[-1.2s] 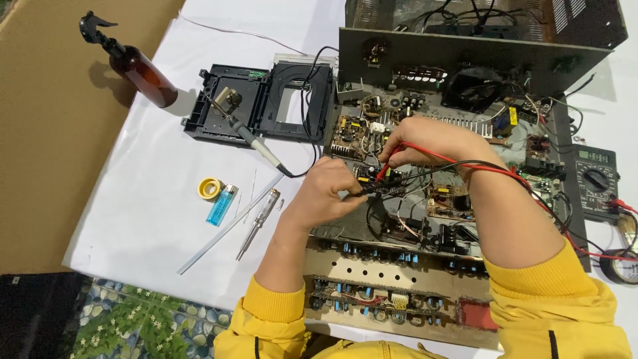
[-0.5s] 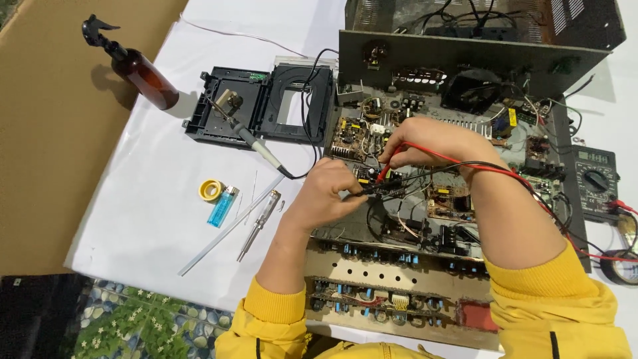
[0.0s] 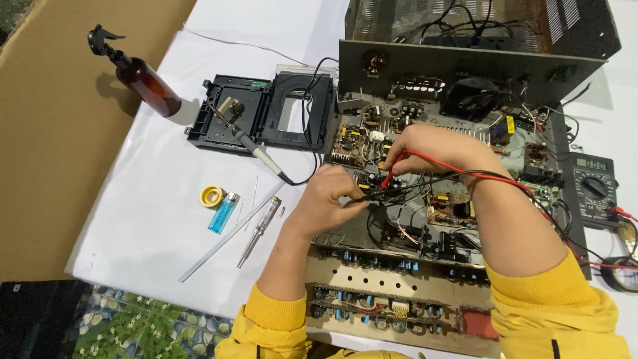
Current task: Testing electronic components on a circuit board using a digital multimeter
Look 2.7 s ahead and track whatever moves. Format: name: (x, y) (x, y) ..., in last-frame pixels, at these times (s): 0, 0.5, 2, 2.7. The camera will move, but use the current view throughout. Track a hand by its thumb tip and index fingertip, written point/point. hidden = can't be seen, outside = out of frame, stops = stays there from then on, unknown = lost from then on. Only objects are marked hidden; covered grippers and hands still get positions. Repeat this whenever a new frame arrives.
red multimeter probe: (388, 179) (386, 180) (402, 180) (400, 180)
right hand: (390, 170)/(385, 173) (391, 173)/(382, 176) (413, 169)/(402, 169) (412, 172)/(400, 172)

